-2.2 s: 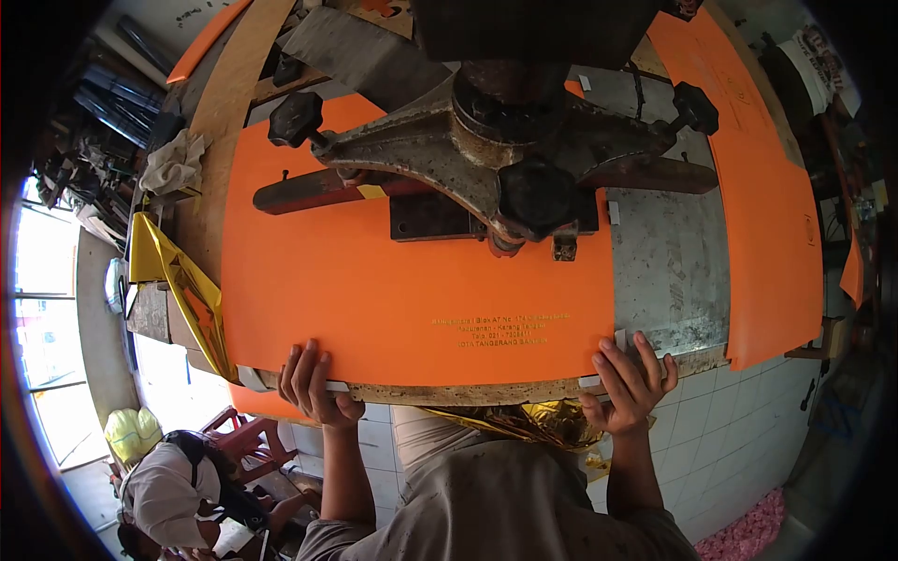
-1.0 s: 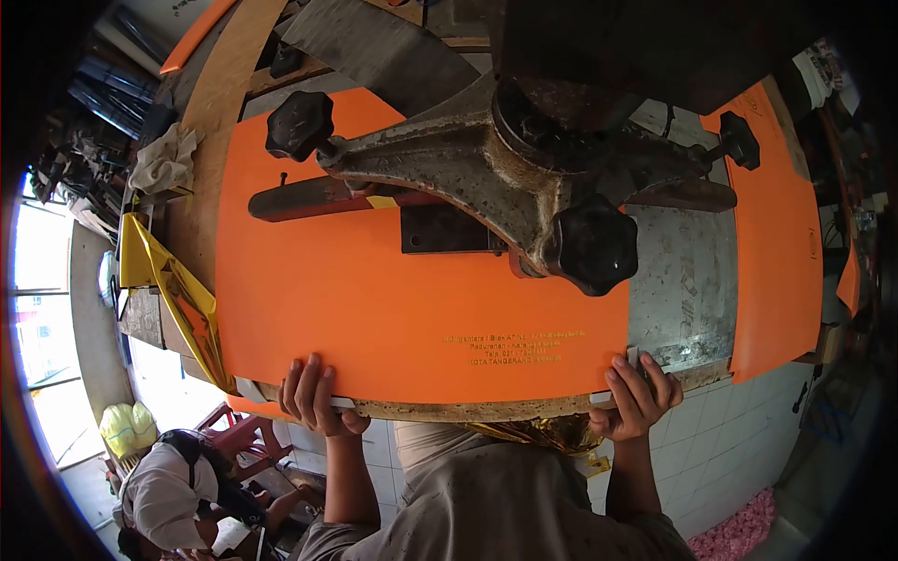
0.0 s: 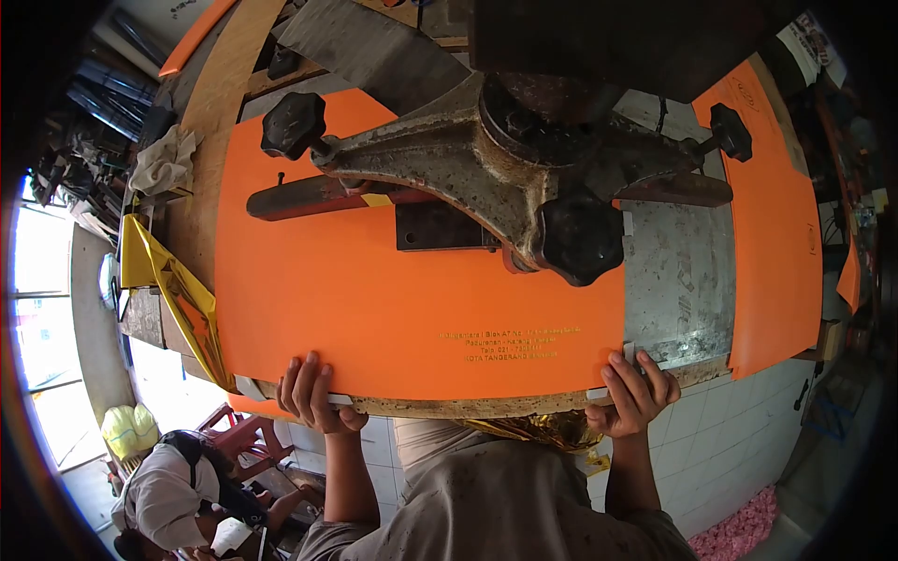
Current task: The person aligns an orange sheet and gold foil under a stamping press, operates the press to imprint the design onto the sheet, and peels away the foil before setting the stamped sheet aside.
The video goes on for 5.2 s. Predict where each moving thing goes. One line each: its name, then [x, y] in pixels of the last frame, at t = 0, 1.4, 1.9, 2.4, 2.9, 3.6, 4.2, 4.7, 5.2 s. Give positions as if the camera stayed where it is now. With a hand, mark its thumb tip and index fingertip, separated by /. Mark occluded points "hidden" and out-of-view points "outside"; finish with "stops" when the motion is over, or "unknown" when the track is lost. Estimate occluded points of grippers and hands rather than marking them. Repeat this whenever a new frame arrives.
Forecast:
orange sheet with gold lettering: [401, 280] [402, 281] [403, 281] [413, 277] [416, 300] [410, 292] [413, 260] [420, 261] [425, 273]
right hand: [587, 412]/[603, 368] [589, 410]/[605, 366] [588, 410]/[607, 366] [625, 394]/[631, 368] [619, 395]/[625, 365] [621, 396]/[629, 366] [639, 393]/[648, 361] [647, 393]/[656, 365] [600, 409]/[612, 366]

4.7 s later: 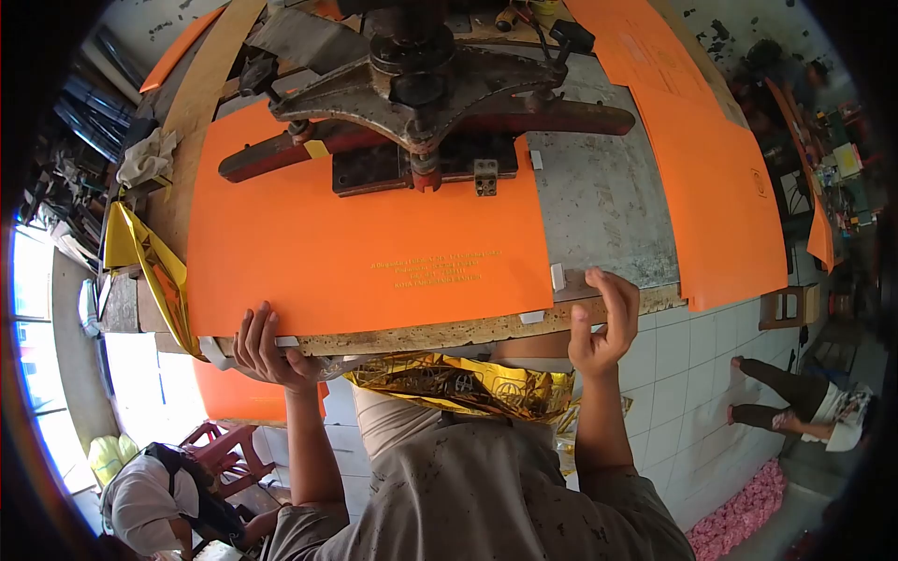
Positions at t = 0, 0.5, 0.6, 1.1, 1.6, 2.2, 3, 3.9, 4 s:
left hand: [287, 350]/[273, 313] [288, 350]/[280, 316] [288, 350]/[280, 316] [297, 356]/[280, 333] [450, 424]/[453, 412] [441, 461]/[449, 454] [301, 333]/[290, 299] stops
right hand: [581, 305]/[584, 277] [535, 328]/[540, 286] [535, 328]/[540, 286] [519, 358]/[517, 334] [488, 416]/[468, 421] [467, 467]/[453, 459] [522, 340]/[529, 294] stops

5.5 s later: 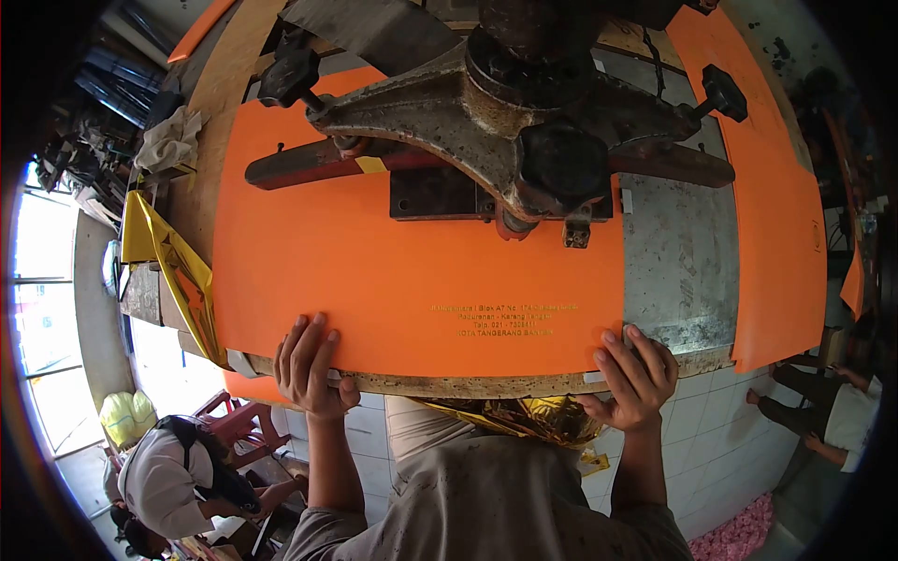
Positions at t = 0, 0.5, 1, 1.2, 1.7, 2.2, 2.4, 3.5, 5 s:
orange sheet with gold lettering: [411, 252] [410, 255] [409, 257] [408, 258] [409, 253] [407, 250] [407, 253] [374, 299] [354, 310]
gold foil strip: [498, 417] [498, 417] [498, 417] [498, 417] [498, 417] [498, 417] [498, 417] [435, 481] [358, 533]
right hand: [580, 398]/[596, 351] [579, 397]/[599, 352] [578, 398]/[600, 351] [579, 397]/[599, 351] [580, 398]/[600, 349] [579, 400]/[599, 347] [578, 399]/[599, 349] [541, 455]/[554, 429] outside

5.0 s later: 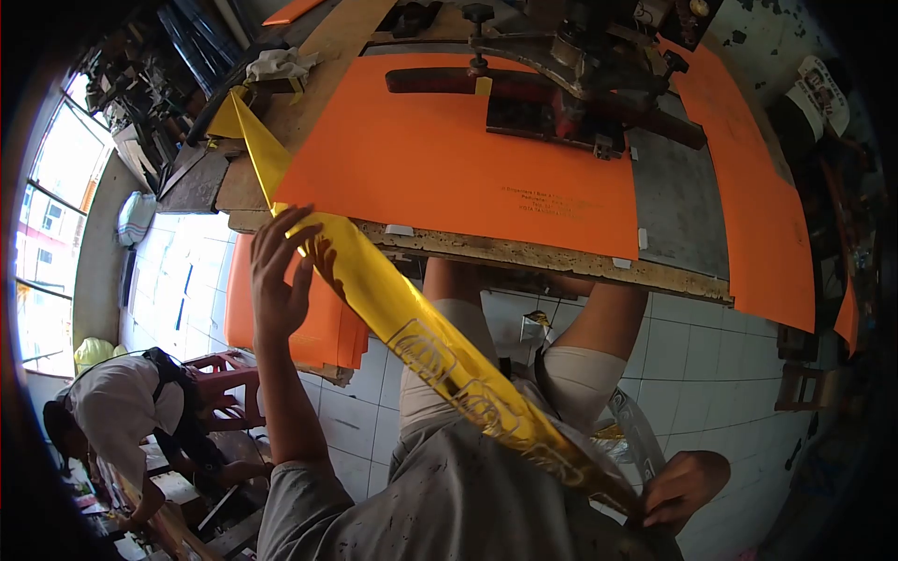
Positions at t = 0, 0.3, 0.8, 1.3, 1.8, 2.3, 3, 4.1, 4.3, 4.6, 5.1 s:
gold foil strip: [414, 337] [385, 362] [468, 280] [502, 194] [522, 175] [464, 123] [458, 128] [459, 129] [460, 128] [458, 121] [463, 112]
left hand: [312, 249]/[316, 225] [312, 279]/[311, 268] [340, 270]/[345, 194] [326, 142]/[326, 116] [370, 143]/[369, 112] [391, 116]/[387, 91] [396, 115]/[387, 90] [399, 116]/[395, 90] [399, 116]/[395, 91] [371, 114]/[368, 84] [368, 252]/[326, 213]
right hand: [642, 524]/[645, 512] [635, 519]/[638, 508] [731, 420]/[733, 418] [749, 302]/[748, 318] [761, 238]/[767, 244] [743, 171]/[750, 179] [740, 164]/[745, 174] [744, 166]/[748, 177] [743, 166]/[746, 176] [755, 165]/[760, 164] [699, 223]/[704, 213]

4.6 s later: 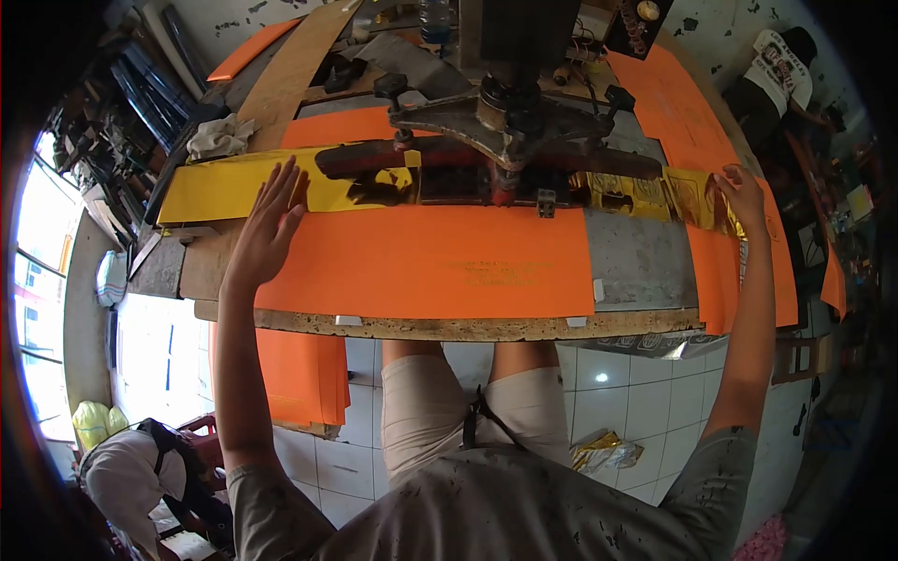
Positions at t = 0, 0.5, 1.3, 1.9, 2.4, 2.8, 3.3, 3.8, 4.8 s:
gold foil strip: [396, 185] [395, 185] [412, 183] [409, 186] [420, 255] [418, 316] [431, 291] [413, 332] [328, 447]
left hand: [301, 206]/[296, 167] [323, 345]/[277, 312] [320, 350]/[280, 322] [310, 377]/[273, 343] [521, 440]/[521, 392] [551, 446]/[571, 410] [589, 445]/[614, 413] [513, 455]/[528, 423] [215, 459]/[216, 425]
right hand: [720, 173]/[725, 170] [659, 264]/[665, 251] [616, 249]/[623, 220] [606, 266]/[615, 238] [596, 418]/[611, 379] [564, 514]/[564, 490] [660, 442]/[674, 368] [643, 429]/[645, 431] [622, 366]/[644, 348]

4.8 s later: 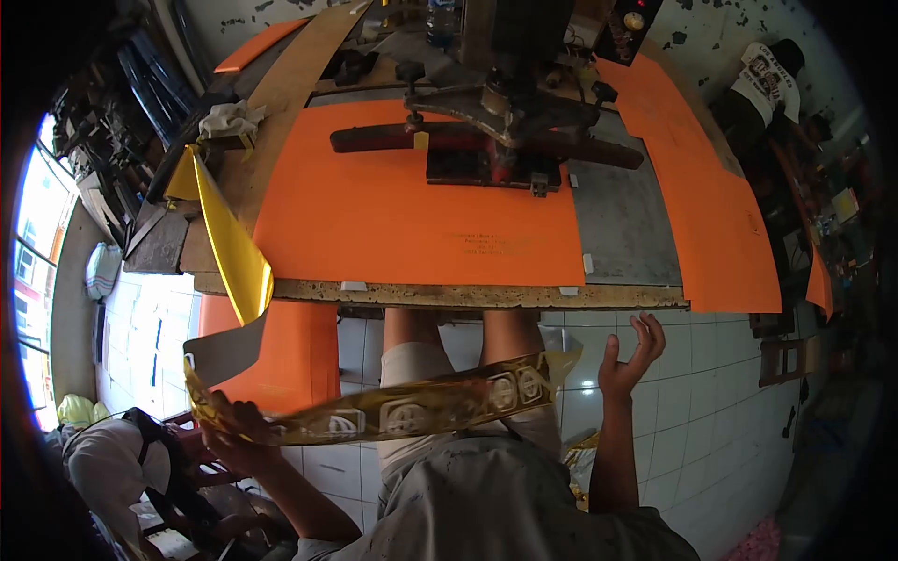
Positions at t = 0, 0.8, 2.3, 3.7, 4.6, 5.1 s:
orange sheet with gold lettering: [418, 203] [418, 203] [409, 223] [433, 315] stops
gold foil strip: [323, 424] [205, 221] stops
left hand: [207, 427]/[210, 393] [218, 355]/[189, 351] [235, 253]/[210, 215] [281, 393]/[247, 341] [274, 392]/[249, 343] [267, 390]/[244, 341]
right hand: [613, 337]/[632, 319] [611, 338]/[631, 319] [583, 270]/[593, 241] [572, 381]/[589, 324] stops

